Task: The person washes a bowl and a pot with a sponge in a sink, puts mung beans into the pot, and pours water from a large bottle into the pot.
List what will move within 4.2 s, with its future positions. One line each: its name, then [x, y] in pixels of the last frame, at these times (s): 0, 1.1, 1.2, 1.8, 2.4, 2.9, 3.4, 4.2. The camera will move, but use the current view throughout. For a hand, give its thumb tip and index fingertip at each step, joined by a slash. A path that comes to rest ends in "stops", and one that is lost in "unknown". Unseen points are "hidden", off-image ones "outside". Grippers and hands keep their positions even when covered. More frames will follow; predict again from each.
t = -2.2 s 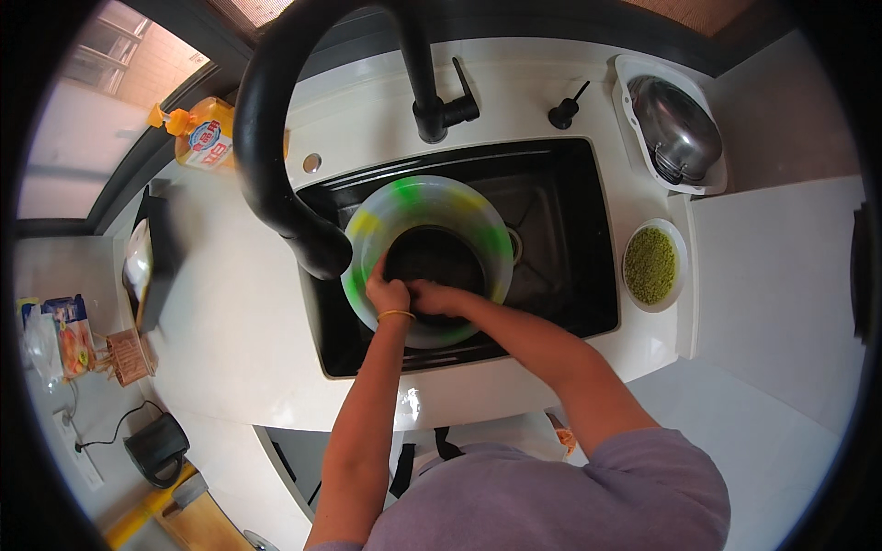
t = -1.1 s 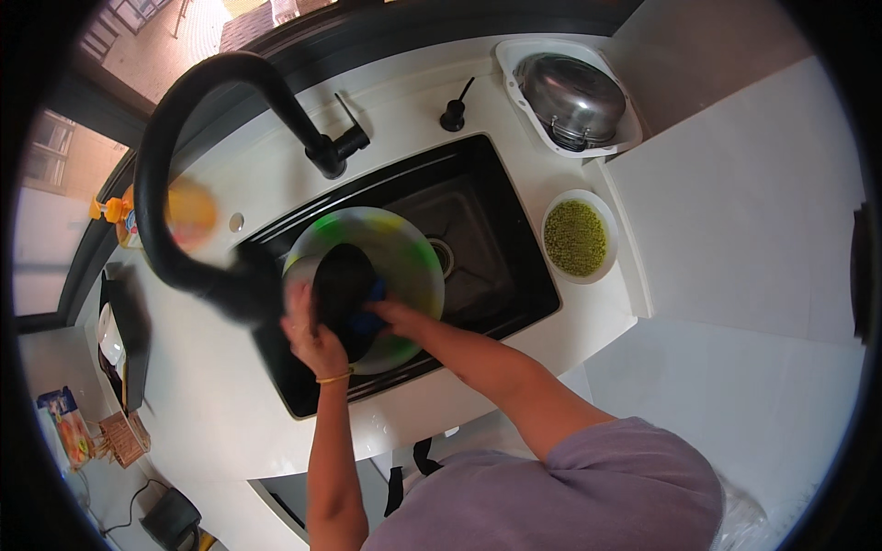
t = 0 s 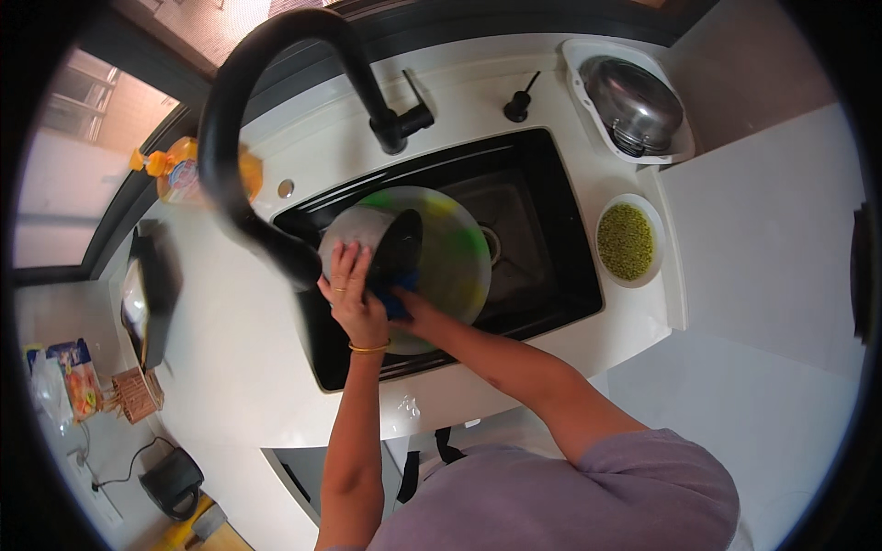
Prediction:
metal inner pot with dark interior: [369, 256] [340, 294] [336, 295] [389, 275] [413, 301] [360, 297] [366, 285] [380, 299]
blue sponge cloth: [398, 299] [430, 239] [427, 252] [375, 284] [400, 230] [396, 246] [391, 266] [419, 231]
left hand: [358, 289]/[369, 249] [287, 328]/[310, 301] [292, 324]/[319, 300] [329, 274]/[374, 259] [385, 300]/[396, 305] [297, 314]/[323, 292] [320, 293]/[343, 271] [315, 321]/[344, 306]
right hand: [390, 318]/[385, 292] [438, 263]/[428, 232] [435, 278]/[421, 252] [380, 308]/[369, 288] [384, 215]/[397, 223] [423, 289]/[418, 270] [379, 272]/[375, 247] [416, 225]/[421, 220]

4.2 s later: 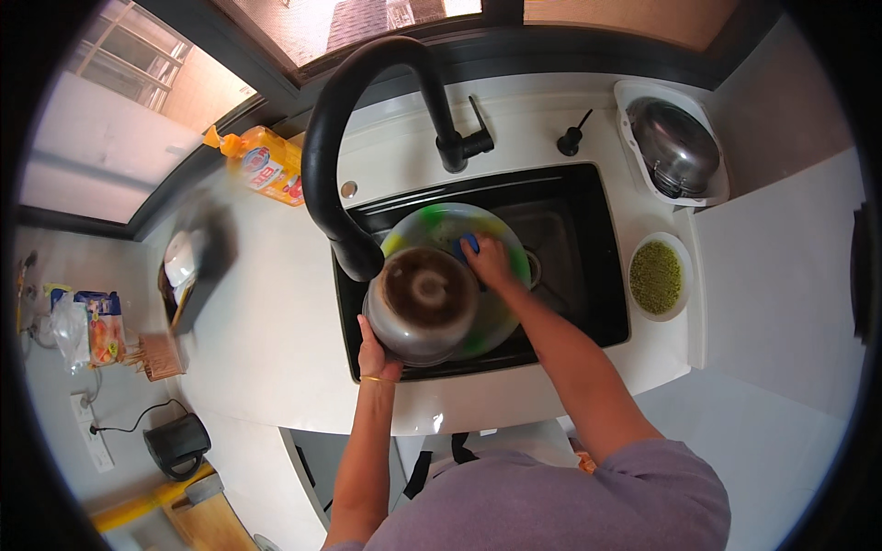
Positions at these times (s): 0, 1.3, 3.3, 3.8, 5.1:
metal inner pot with dark interior: [422, 304] [409, 312] [427, 275] [434, 278] [419, 312]
blue sponge cloth: [466, 247] [468, 269] hidden hidden hidden
left hand: [358, 315]/[386, 306] [347, 317]/[372, 313] [397, 309]/[410, 300] [405, 310]/[392, 295] [375, 325]/[363, 306]
right hand: [464, 241]/[469, 237] [464, 270]/[468, 254] [474, 248]/[458, 253] [412, 341]/[411, 331] [463, 281]/[450, 264]

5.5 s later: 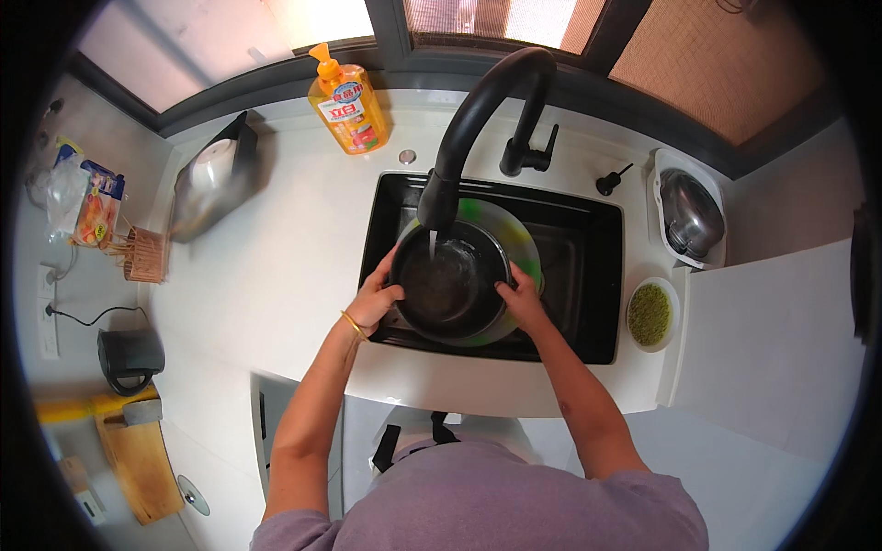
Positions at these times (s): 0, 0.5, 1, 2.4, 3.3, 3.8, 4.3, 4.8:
metal inner pot with dark interior: [449, 280] [479, 271] [454, 275] [476, 291] [285, 272] [181, 162] [207, 160] [216, 166]
left hand: [402, 297]/[404, 245] [429, 280]/[421, 256] [416, 264]/[406, 239] [421, 312]/[469, 302] [292, 270]/[296, 269] [184, 193]/[183, 180] [195, 191]/[199, 181] [203, 193]/[210, 186]
right hand: [496, 282]/[496, 256] [519, 270]/[515, 240] [491, 279]/[487, 257] [511, 288]/[495, 296] [496, 304]/[487, 300] [501, 340]/[497, 334] [497, 351]/[491, 347] [566, 343]/[560, 338]

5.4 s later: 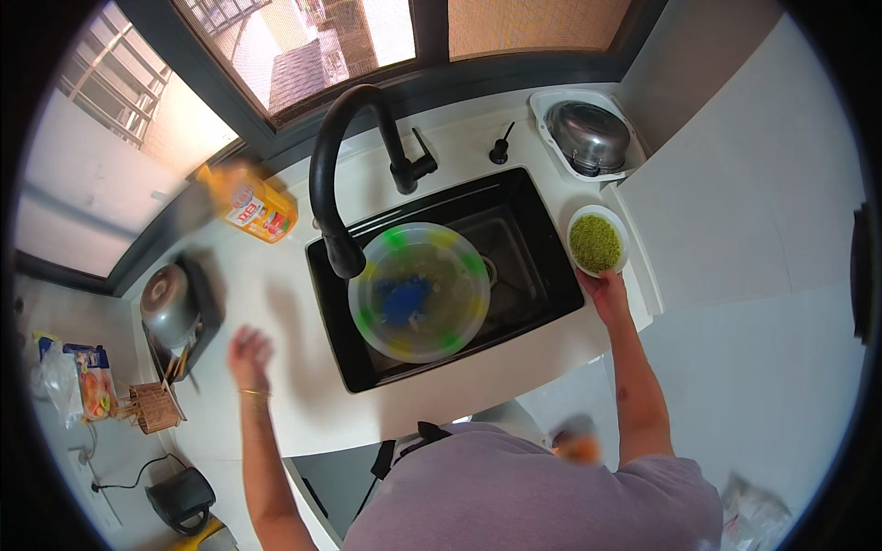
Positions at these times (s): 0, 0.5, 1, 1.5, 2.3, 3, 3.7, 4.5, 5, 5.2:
white bowl of mung beans: [597, 241] [541, 249] [441, 303] [426, 322] [425, 325] [423, 326] [420, 329] stops
left hand: [251, 338]/[246, 327] [447, 321]/[452, 312] [409, 318]/[423, 308] [400, 336]/[414, 324] [398, 344]/[408, 334] [396, 343]/[405, 335] [399, 344]/[404, 339] [399, 347]/[402, 341] [398, 343]/[401, 340] [399, 340]/[402, 340]
right hand: [601, 271]/[602, 252] [563, 282]/[559, 253] [479, 316]/[464, 284] [426, 294]/[416, 287] [413, 308]/[404, 295] [412, 307]/[403, 299] [411, 311]/[399, 302] [416, 317]/[398, 308] stops

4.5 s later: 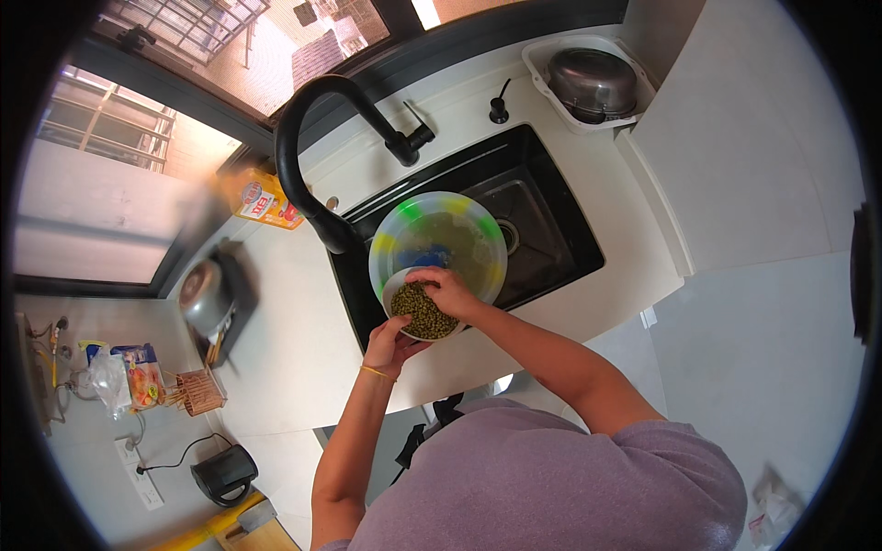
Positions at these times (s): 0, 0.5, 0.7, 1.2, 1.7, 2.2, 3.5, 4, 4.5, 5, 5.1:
white bowl of mung beans: [425, 304] [421, 303] [422, 305] [425, 304] [422, 307] [420, 309] [408, 272] [396, 267] [395, 264] [400, 274] [403, 276]
black faucet lever handle: [418, 120] [418, 120] [418, 120] [418, 120] [418, 120] [418, 120] [418, 120] [439, 118] stops
left hand: [406, 318]/[414, 312] [404, 314]/[412, 311] [404, 311]/[413, 311] [407, 308]/[413, 310] [406, 310]/[411, 311] [402, 312]/[409, 316] [405, 305]/[407, 284] [396, 299]/[395, 278] [396, 293]/[398, 275] [402, 303]/[404, 286] [404, 305]/[406, 287]
right hand: [427, 287]/[409, 279] [427, 289]/[407, 278] [426, 290]/[407, 279] [427, 292]/[409, 279] [425, 295]/[407, 281] [423, 299]/[405, 285] [426, 158]/[420, 148] [431, 102]/[440, 106] [434, 108]/[444, 107] stops

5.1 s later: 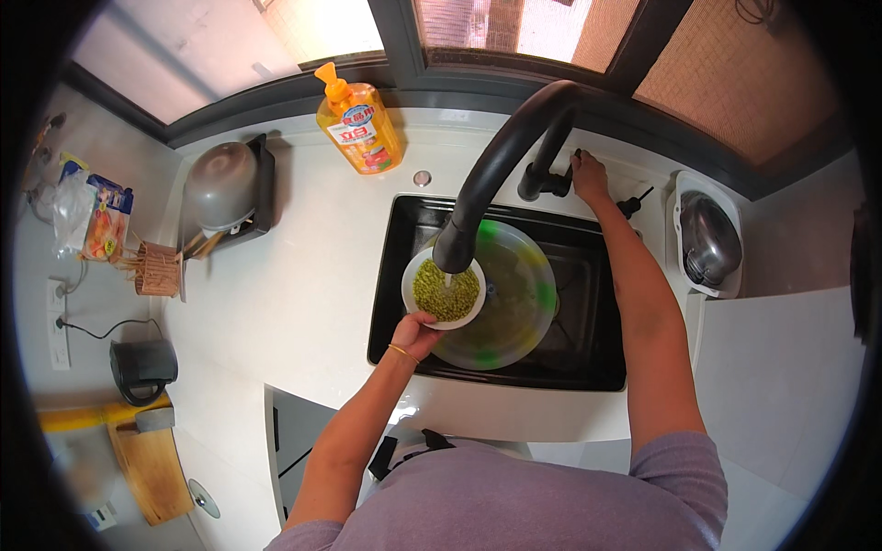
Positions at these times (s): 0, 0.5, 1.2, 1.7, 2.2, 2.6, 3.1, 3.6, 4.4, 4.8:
white bowl of mung beans: [444, 288] [446, 285] [458, 290] [489, 320] [500, 336] [507, 339] [511, 339] [518, 333] [505, 333] [501, 324]
left hand: [432, 319]/[438, 299] [434, 315]/[440, 295] [444, 320]/[448, 298] [469, 349]/[477, 321] [474, 363]/[486, 336] [478, 365]/[493, 341] [482, 367]/[498, 340] [486, 357]/[499, 332] [475, 354]/[488, 333] [473, 356]/[488, 330]
right hand: [571, 156]/[578, 158] [573, 157]/[577, 160] [550, 186]/[544, 178] [499, 300]/[493, 285] [502, 322]/[501, 306] [508, 322]/[507, 307] [512, 325]/[512, 307] [521, 320]/[521, 304] [508, 315]/[506, 301] [484, 337]/[497, 307]

